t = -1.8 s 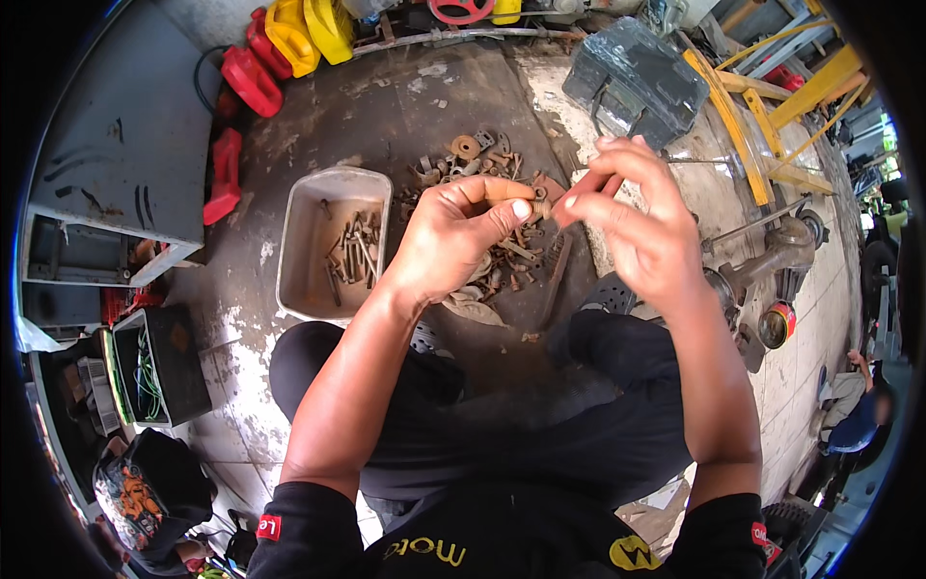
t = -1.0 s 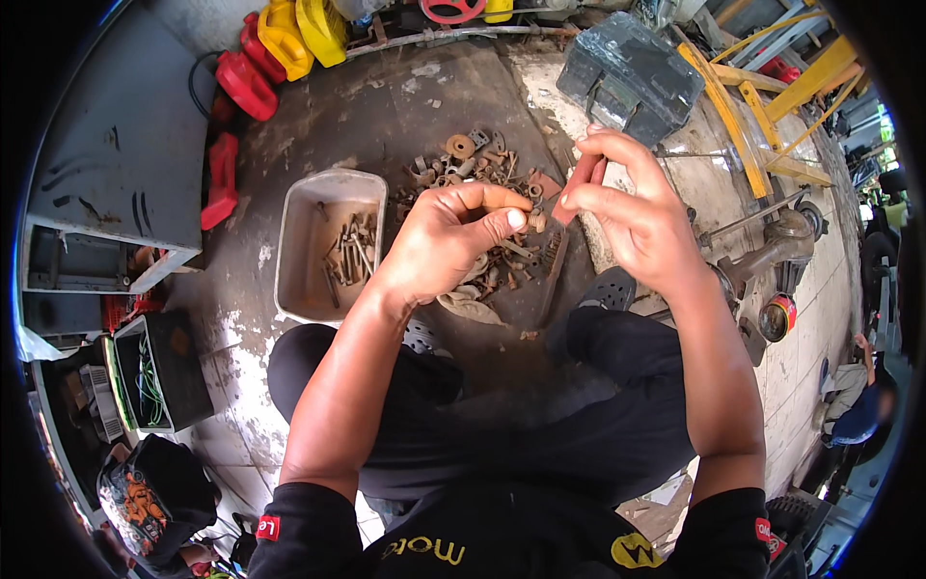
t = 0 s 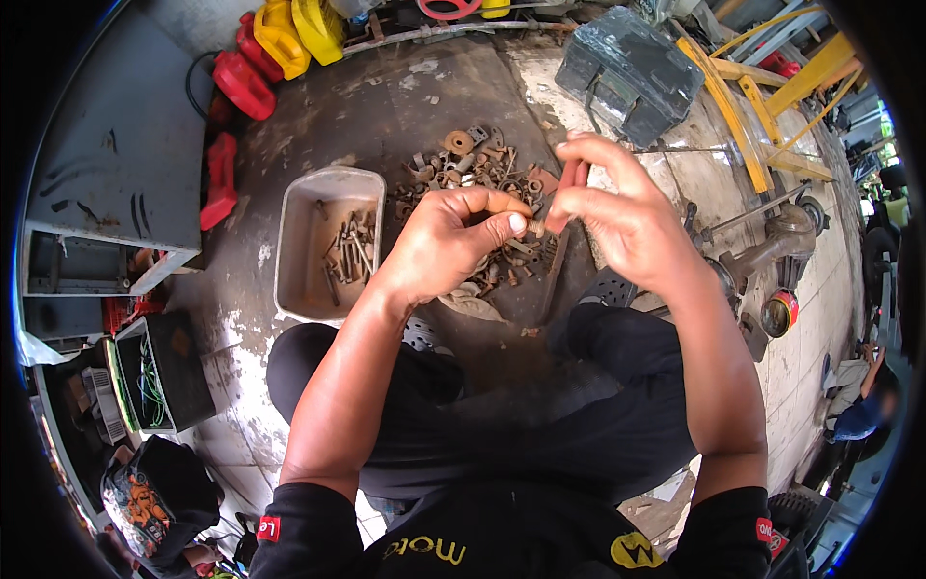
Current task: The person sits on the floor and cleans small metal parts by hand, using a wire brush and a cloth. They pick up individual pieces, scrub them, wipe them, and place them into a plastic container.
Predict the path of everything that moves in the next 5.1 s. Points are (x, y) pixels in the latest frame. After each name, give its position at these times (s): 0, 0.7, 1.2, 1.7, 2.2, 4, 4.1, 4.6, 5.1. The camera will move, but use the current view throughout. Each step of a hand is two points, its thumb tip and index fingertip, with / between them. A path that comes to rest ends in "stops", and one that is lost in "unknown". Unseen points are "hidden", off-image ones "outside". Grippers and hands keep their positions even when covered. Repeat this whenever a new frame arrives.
rusty bolt: (532, 226) (534, 223) (531, 214) (530, 216) (528, 214) (534, 218) (532, 216) (530, 212) (526, 206)
rolled reddish sandpaper: (563, 195) (554, 205) (568, 188) (575, 179) (562, 183) (556, 205) (575, 178) (574, 171) (547, 184)
left hand: (525, 222)/(526, 216) (526, 224)/(530, 217) (521, 216)/(525, 206) (517, 215)/(522, 201) (516, 216)/(520, 201) (520, 221)/(525, 210) (518, 217)/(526, 206) (518, 203)/(530, 199) (514, 198)/(530, 197)
right hand: (583, 213)/(562, 205) (578, 218)/(555, 211) (580, 214)/(563, 198) (583, 205)/(566, 192) (581, 203)/(560, 193) (584, 222)/(558, 211) (587, 207)/(564, 189) (580, 191)/(565, 177) (567, 201)/(553, 190)

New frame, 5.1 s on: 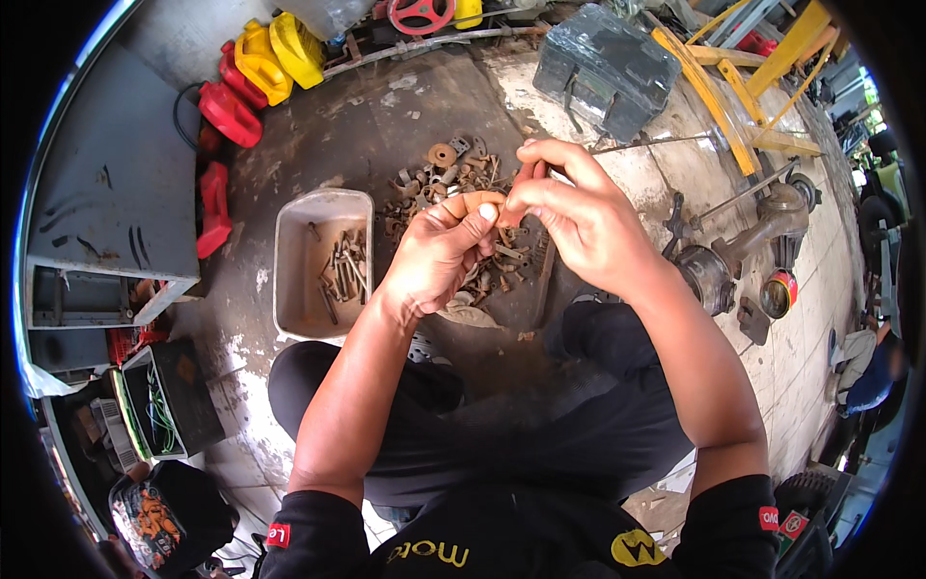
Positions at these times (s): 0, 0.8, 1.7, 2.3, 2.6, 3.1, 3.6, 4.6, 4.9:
rusty bolt: (501, 213) (498, 208) (498, 214) (515, 185) (528, 192) (538, 204) (529, 191) (429, 143) (444, 153)
rolled reddish sandpaper: (517, 190) (518, 184) (541, 220) (553, 211) (566, 208) (585, 217) (582, 208) (542, 281) (492, 287)
left hand: (487, 206)/(504, 204) (484, 200)/(502, 199) (489, 194)/(498, 197) (505, 200)/(509, 187) (523, 208)/(530, 197) (549, 224)/(537, 212) (533, 210)/(527, 198) (449, 153)/(440, 131) (446, 166)/(452, 155)
right hand: (538, 204)/(522, 195) (540, 193)/(525, 181) (549, 190)/(538, 168) (545, 212)/(548, 180) (553, 206)/(557, 187) (561, 207)/(564, 194) (557, 197)/(560, 186) (528, 248)/(533, 250) (541, 275)/(559, 270)

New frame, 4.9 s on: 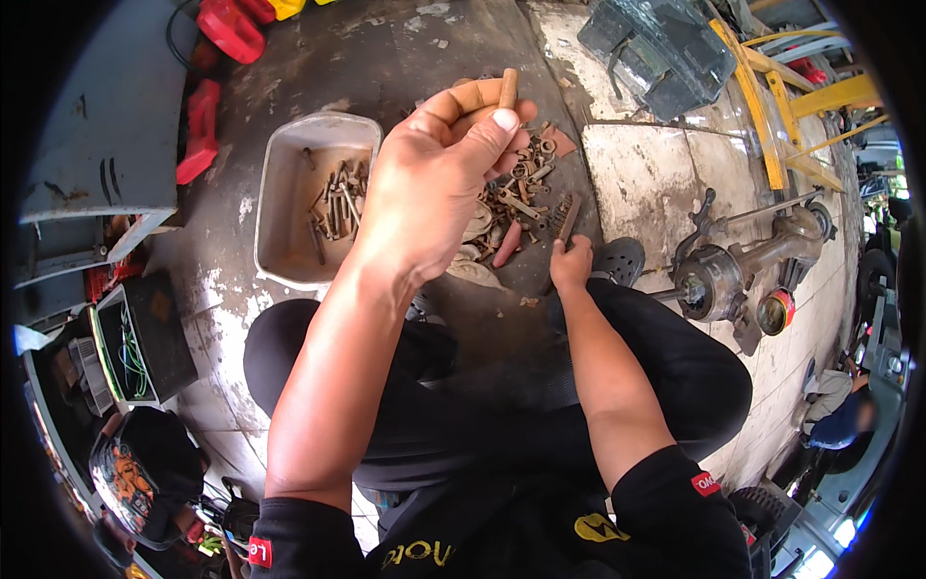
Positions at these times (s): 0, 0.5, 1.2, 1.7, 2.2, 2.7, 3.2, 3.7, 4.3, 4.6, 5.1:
rusty bolt: (508, 90) (540, 115) (540, 90) (568, 145) (545, 130) (596, 150) (622, 175) (596, 162) (503, 100) (493, 78) (493, 72)
wooden wire brush: (566, 232) (560, 229) (637, 143) (633, 80) (596, 137) (699, 112) (725, 129) (700, 111) (577, 125) (607, 124) (587, 150)
left hand: (511, 109)/(515, 95) (531, 128)/(543, 118) (542, 110)/(534, 98) (562, 165)/(563, 151) (548, 142)/(545, 130) (576, 161)/(585, 149) (606, 193)/(607, 169) (587, 179)/(571, 196) (502, 102)/(525, 136) (479, 90)/(509, 120) (484, 87)/(512, 117)
right hand: (555, 239)/(574, 237) (558, 238)/(573, 240) (646, 239)/(668, 181) (631, 162)/(653, 105) (618, 225)/(639, 159) (630, 172)/(652, 145) (655, 168)/(674, 145) (633, 163)/(649, 140) (572, 180)/(612, 136) (582, 177)/(611, 146) (576, 190)/(602, 152)

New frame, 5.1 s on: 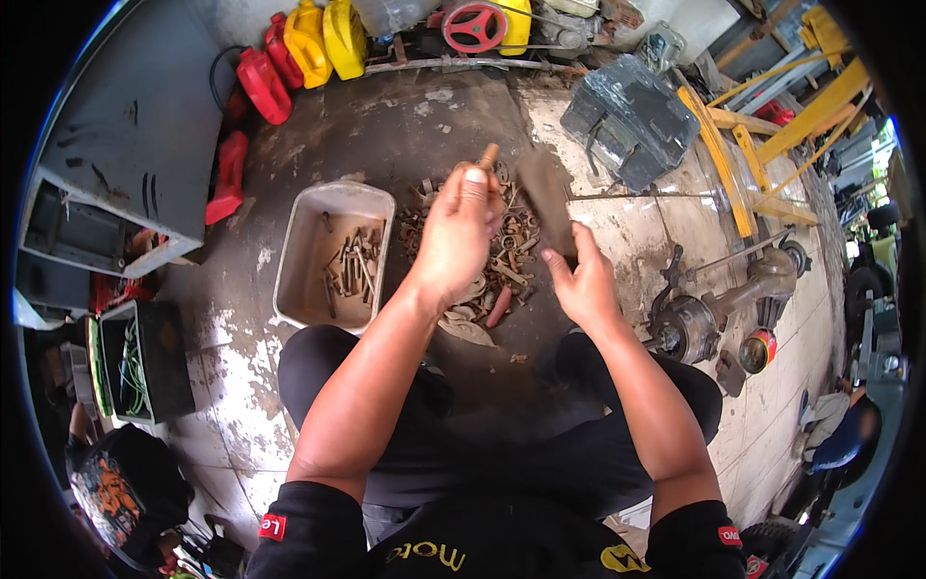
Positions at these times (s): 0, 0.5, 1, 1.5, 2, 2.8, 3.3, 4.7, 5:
rusty bolt: (488, 158) (510, 175) (515, 183) (469, 145) (493, 154) hidden hidden (530, 204) (557, 227)
wooden wire brush: (556, 214) (570, 181) (558, 185) (563, 204) (591, 177) (534, 199) (539, 198) (610, 175) (615, 186)
left hand: (481, 168)/(500, 190) (500, 182)/(516, 205) (502, 187)/(516, 212) (451, 155)/(478, 174) (477, 163)/(497, 188) (511, 236)/(500, 232) (509, 210)/(491, 218) (531, 224)/(512, 228) (550, 248)/(527, 245)
right hand: (549, 246)/(568, 216) (545, 235)/(569, 202) (541, 232)/(569, 199) (568, 241)/(588, 212) (589, 237)/(607, 207) (561, 253)/(563, 196) (563, 254)/(568, 196) (585, 218)/(612, 172) (583, 214)/(594, 187)

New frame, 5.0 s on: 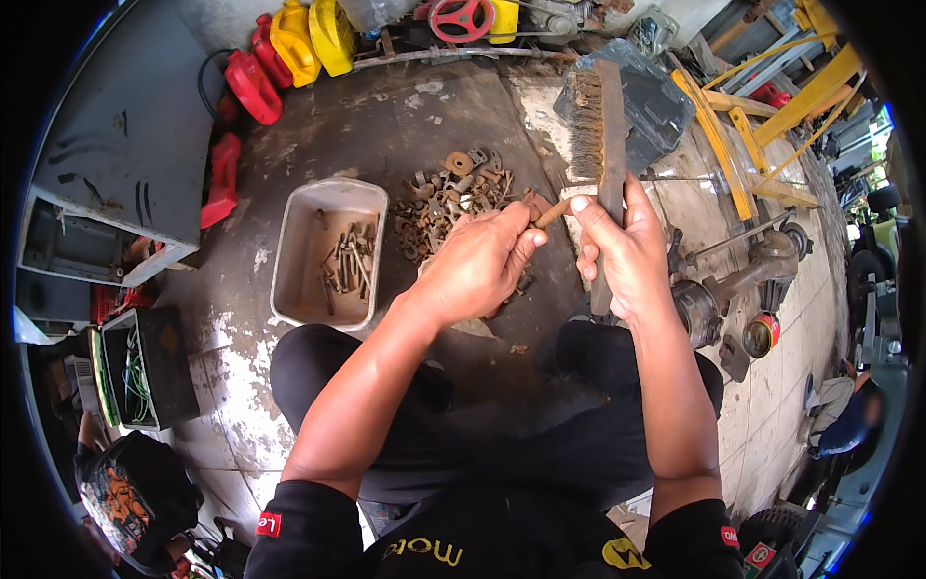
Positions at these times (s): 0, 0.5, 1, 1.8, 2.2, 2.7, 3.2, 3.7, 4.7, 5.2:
rusty bolt: (551, 214) (553, 222) (562, 218) (556, 215) (514, 185) (484, 156) (445, 140) (472, 154) (491, 167) (467, 147)
wooden wire brush: (609, 171) (612, 169) (622, 169) (609, 161) (543, 161) (549, 163) (528, 177) (535, 168) (520, 153) (524, 166)
left hand: (544, 236)/(521, 234) (548, 247)/(532, 217) (548, 236)/(546, 215) (539, 221)/(550, 247) (505, 187)/(524, 209) (475, 164)/(494, 184) (438, 153)/(456, 168) (456, 160)/(473, 176) (479, 171)/(496, 186) (454, 157)/(476, 166)
right hand: (577, 200)/(587, 173) (579, 208)/(594, 165) (587, 207)/(601, 165) (584, 202)/(595, 163) (545, 218)/(575, 169) (540, 215)/(568, 172) (525, 225)/(550, 182) (528, 220)/(554, 175) (519, 209)/(545, 164) (521, 224)/(548, 178)

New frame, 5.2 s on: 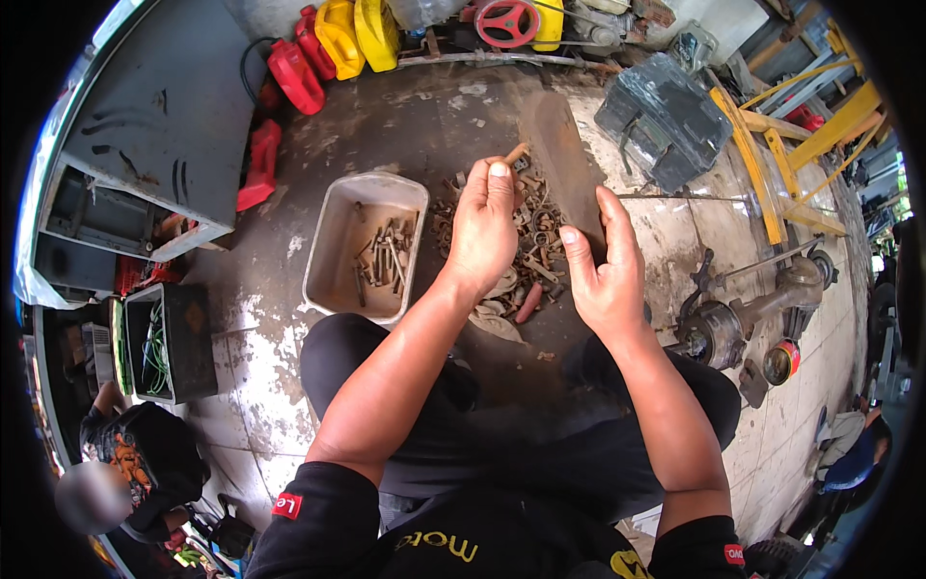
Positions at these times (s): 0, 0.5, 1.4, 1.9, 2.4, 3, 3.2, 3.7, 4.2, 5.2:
rusty bolt: (515, 153) (510, 145) (492, 135) (460, 123) (501, 152) hidden hidden hidden hidden hidden
wooden wire brush: (570, 177) (597, 181) (564, 276) (552, 309) stops
beige cloth rag: (493, 307) (493, 307) (493, 307) (495, 272) (469, 238) (479, 357) (540, 309) (616, 257) (591, 251) (586, 226)
left hand: (503, 163)/(522, 173) (488, 152)/(512, 173) (474, 137)/(489, 161) (436, 123)/(460, 148) (485, 145)/(488, 175) (579, 219)/(582, 258) (581, 220)/(588, 244) (579, 224)/(571, 220) (570, 225)/(565, 191) (551, 197)/(554, 169)
right hand: (564, 232)/(592, 190) (586, 229)/(606, 193) (565, 297)/(579, 275) (504, 298)/(519, 279) (535, 210)/(527, 206) (596, 243)/(593, 212) (604, 233)/(593, 212) (626, 194)/(607, 181) (592, 211)/(585, 199) (595, 212)/(597, 187)

